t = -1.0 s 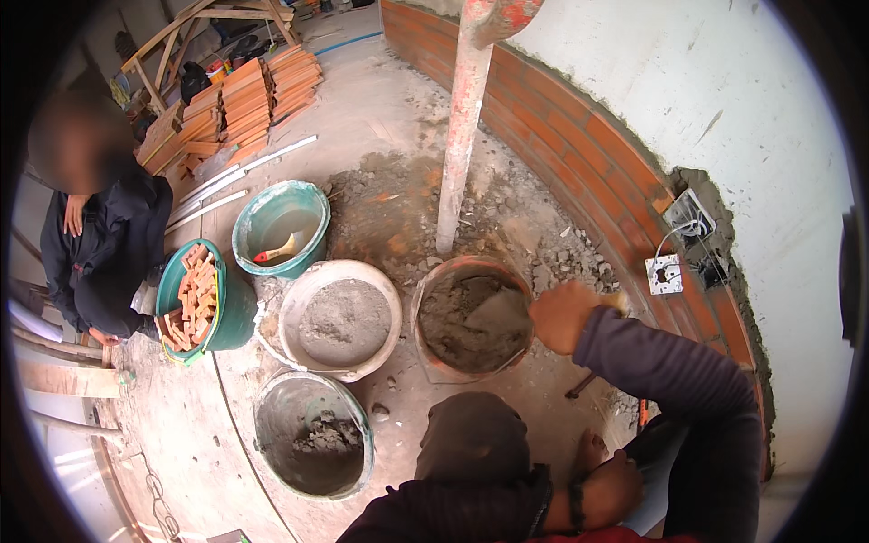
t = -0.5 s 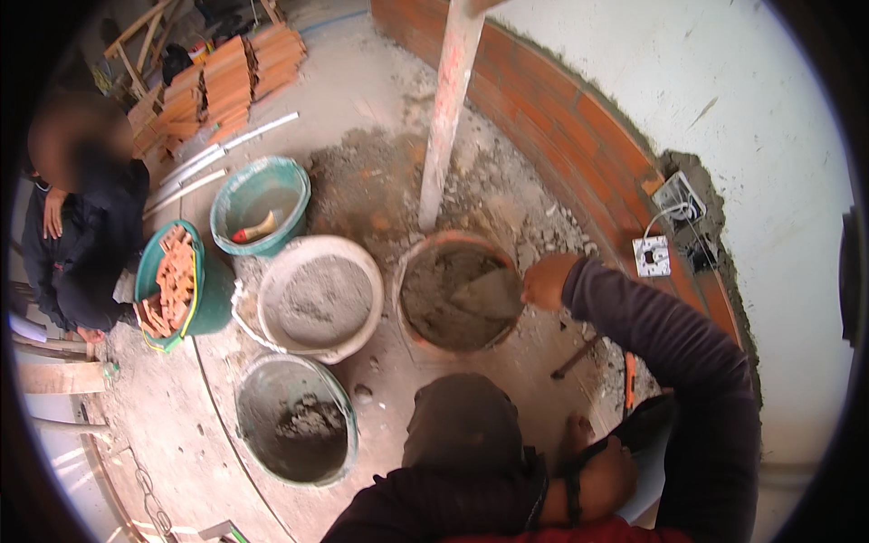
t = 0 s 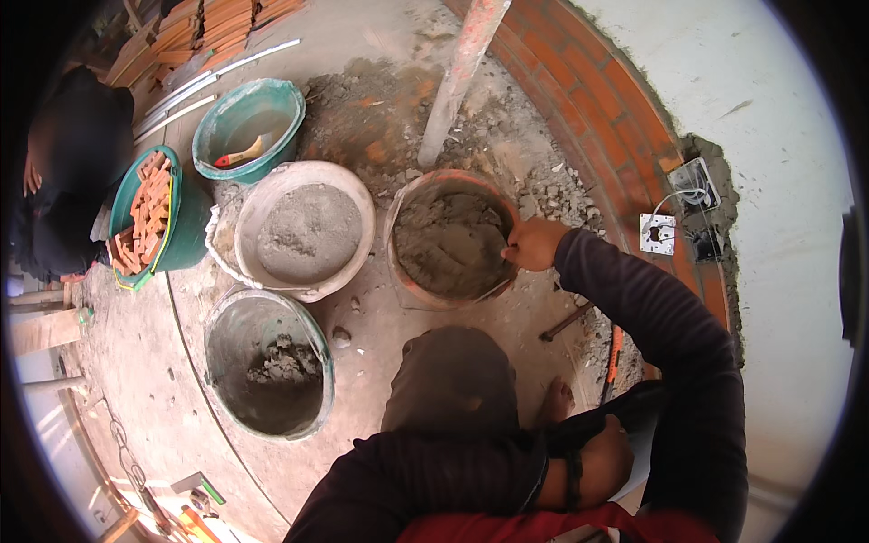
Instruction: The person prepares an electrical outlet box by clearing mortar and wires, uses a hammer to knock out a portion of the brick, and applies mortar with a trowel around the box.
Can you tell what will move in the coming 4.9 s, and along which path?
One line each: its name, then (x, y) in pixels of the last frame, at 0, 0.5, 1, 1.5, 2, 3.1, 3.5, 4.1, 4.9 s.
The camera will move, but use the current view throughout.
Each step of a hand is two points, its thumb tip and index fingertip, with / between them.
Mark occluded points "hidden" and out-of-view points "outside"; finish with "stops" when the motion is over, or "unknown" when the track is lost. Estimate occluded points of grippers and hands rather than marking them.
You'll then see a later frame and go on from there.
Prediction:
trowel with wooden handle: (494, 250) (502, 239) (518, 243) (526, 242) (535, 244) stops
left hand: (611, 460)/(597, 456) (603, 466)/(600, 456) (596, 472)/(597, 461) (588, 498)/(600, 487) (567, 521)/(594, 500) (661, 474)/(663, 451) (635, 470)/(639, 443) (622, 463)/(633, 427) (637, 458)/(630, 441)
right hand: (506, 253)/(522, 253) (541, 260)/(551, 253) (538, 252)/(550, 250) (477, 251)/(482, 244) (472, 368)/(468, 343) (592, 408)/(593, 372) (584, 405)/(588, 367) (559, 399)/(547, 355) (540, 385)/(537, 337)

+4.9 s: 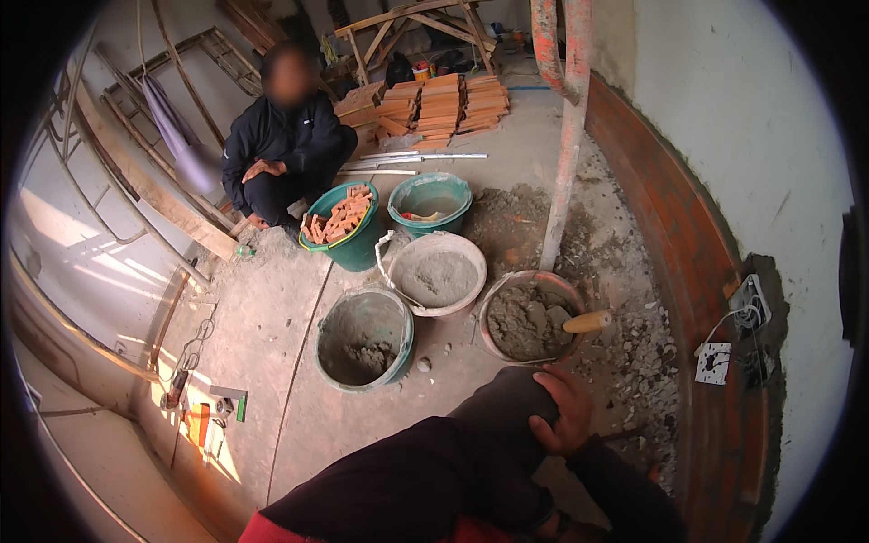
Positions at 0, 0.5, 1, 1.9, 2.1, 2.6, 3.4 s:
right hand: (528, 419)/(540, 377) (538, 424)/(550, 383) (534, 423)/(547, 381) (596, 405)/(598, 353) (716, 356)/(724, 301) (776, 349)/(779, 315) (779, 352)/(782, 317)

